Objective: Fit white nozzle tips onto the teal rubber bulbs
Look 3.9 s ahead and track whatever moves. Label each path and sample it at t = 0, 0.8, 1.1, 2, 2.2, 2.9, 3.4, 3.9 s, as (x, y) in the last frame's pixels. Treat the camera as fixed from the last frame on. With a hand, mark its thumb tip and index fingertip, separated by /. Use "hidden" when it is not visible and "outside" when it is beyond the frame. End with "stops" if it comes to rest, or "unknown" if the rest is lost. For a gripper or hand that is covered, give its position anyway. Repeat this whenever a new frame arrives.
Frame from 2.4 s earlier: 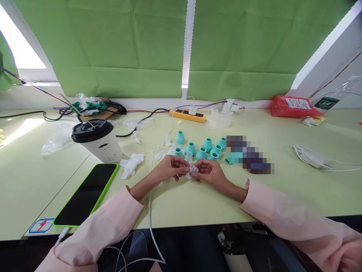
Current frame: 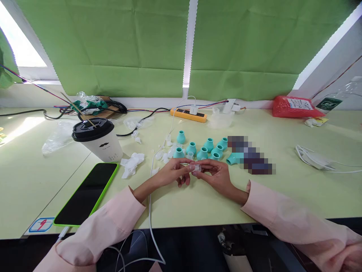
teal rubber bulb: (179, 153) (179, 153) (179, 153) (178, 154) (176, 159) (178, 174) stops
clear plastic connector: (196, 168) (194, 172) (193, 173) (199, 170) (202, 167) (191, 174) stops
left hand: (195, 166)/(200, 166) (194, 174)/(199, 168) (194, 177)/(199, 168) (180, 157)/(179, 151) (179, 163)/(182, 157) (180, 165)/(180, 176) (180, 166)/(178, 177) (180, 166)/(174, 174)
right hand: (194, 175)/(195, 166) (194, 178)/(197, 171) (194, 178)/(196, 172) (197, 174)/(200, 167) (200, 171)/(200, 164) (194, 180)/(191, 172) (195, 181)/(190, 176) (192, 180)/(189, 172)

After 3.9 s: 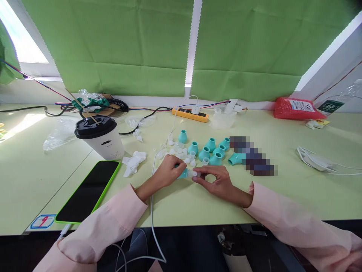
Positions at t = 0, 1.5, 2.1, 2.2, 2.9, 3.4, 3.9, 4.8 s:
teal rubber bulb: (183, 172) (175, 159) (178, 160) (178, 161) (178, 163) (178, 165) (179, 162) (206, 136)
clear plastic connector: (192, 174) (184, 158) (190, 159) (190, 160) (189, 163) (189, 165) (191, 161) (208, 129)
white nozzle tip: hidden (194, 164) (203, 159) (202, 160) (197, 166) (196, 168) (199, 162) (210, 124)
left hand: (182, 165)/(176, 173) (182, 155)/(183, 162) (189, 162)/(188, 164) (189, 163)/(188, 166) (193, 170)/(193, 167) (193, 172)/(194, 167) (195, 166)/(196, 162) (181, 161)/(181, 154)
right hand: (195, 179)/(192, 171) (196, 166)/(192, 157) (210, 159)/(209, 158) (209, 159)/(208, 158) (204, 172)/(201, 169) (202, 171)/(200, 169) (205, 165)/(202, 160) (209, 121)/(211, 123)

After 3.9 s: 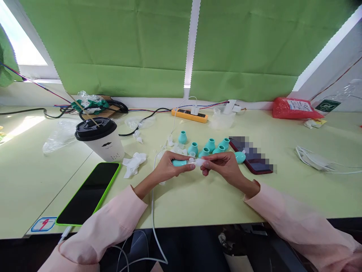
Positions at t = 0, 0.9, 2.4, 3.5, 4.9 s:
teal rubber bulb: (179, 162) (205, 137) stops
clear plastic connector: (191, 162) (208, 130) stops
white nozzle tip: (199, 162) (210, 125) stops
clear plastic connector: (205, 163) (205, 163) (201, 165) (197, 170) (193, 166)
left hand: (195, 167)/(196, 162) (181, 162)/(181, 155) (185, 162)/(185, 162) (194, 167)/(198, 164) (194, 171)/(198, 162)
right hand: (205, 165)/(202, 161) (208, 122)/(210, 123) (203, 165)/(199, 164) (195, 178)/(199, 174) (195, 170)/(196, 166)

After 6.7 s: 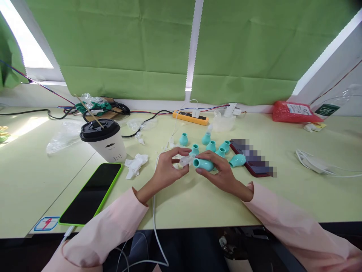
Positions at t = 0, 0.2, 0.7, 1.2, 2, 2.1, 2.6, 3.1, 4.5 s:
teal rubber bulb: (204, 164) (206, 164) (204, 169) (201, 173) (201, 178) (202, 178) (200, 177) (197, 178) (198, 181)
clear plastic connector: (186, 161) (190, 160) (190, 166) (189, 168) (189, 172) (190, 173) (188, 171) (185, 173) (187, 178)
left hand: (188, 166)/(190, 157) (191, 165)/(192, 158) (189, 161)/(178, 172) (187, 158)/(180, 171) (191, 169)/(180, 176) (192, 170)/(181, 176) (185, 161)/(179, 171) (180, 165)/(176, 174) (184, 168)/(178, 180)
right hand: (198, 170)/(196, 159) (197, 169)/(201, 159) (194, 174)/(195, 164) (193, 177)/(193, 167) (194, 168)/(194, 179) (196, 164)/(194, 175) (193, 181)/(192, 169) (188, 182)/(192, 173) (192, 179)/(191, 181)

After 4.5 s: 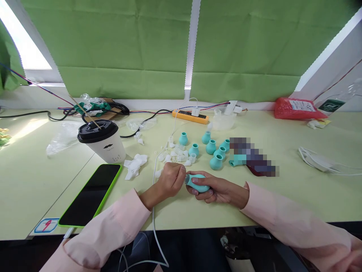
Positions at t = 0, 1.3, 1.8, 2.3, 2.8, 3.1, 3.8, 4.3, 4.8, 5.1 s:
teal rubber bulb: (198, 182) (203, 171) (202, 175) (205, 171) (206, 172) (204, 172) (205, 172) (197, 176) (201, 133) (200, 144)
clear plastic connector: (186, 179) (191, 166) (191, 168) (193, 163) (193, 163) (192, 165) (193, 164) (198, 164) (204, 123) (201, 137)
white nozzle tip: hidden hidden (182, 157) (185, 156) (186, 158) (186, 161) (185, 159) (199, 156) (206, 116) (201, 133)
left hand: (184, 168)/(177, 180) (180, 168)/(176, 166) (182, 160)/(185, 152) (184, 155)/(185, 153) (185, 158)/(186, 159) (185, 161)/(187, 159) (187, 158)/(192, 162) (183, 151)/(191, 149) (173, 148)/(180, 144) (175, 155)/(179, 149)
right hand: (191, 180)/(190, 182) (195, 176)/(196, 165) (192, 174)/(194, 167) (195, 168)/(195, 164) (196, 171)/(196, 162) (196, 172)/(193, 163) (195, 168)/(195, 166) (197, 168)/(197, 163) (202, 127)/(202, 110) (199, 139)/(196, 129)

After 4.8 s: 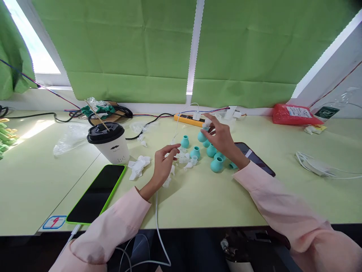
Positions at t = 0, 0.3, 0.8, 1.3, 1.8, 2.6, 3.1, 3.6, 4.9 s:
teal rubber bulb: (203, 136) (202, 146) stops
clear plastic connector: (206, 127) (202, 140) stops
white nozzle tip: (208, 121) (202, 136) stops
clear plastic connector: hidden hidden hidden hidden (181, 162) (193, 165) (191, 162) (191, 162) (194, 162)
left hand: (177, 150)/(183, 146) (178, 157)/(182, 151) (178, 160)/(181, 156) (174, 165)/(175, 164) (178, 166)/(176, 167) (185, 161)/(187, 159) (187, 162)/(189, 159) (188, 163)/(188, 162) (191, 160)/(192, 166)
right hand: (203, 131)/(204, 115) (200, 142)/(198, 133) (202, 137)/(201, 126) (186, 166)/(178, 161) (185, 164)/(182, 161) (197, 160)/(192, 158) (195, 164)/(191, 157) (194, 164)/(192, 158) (195, 165)/(195, 159)

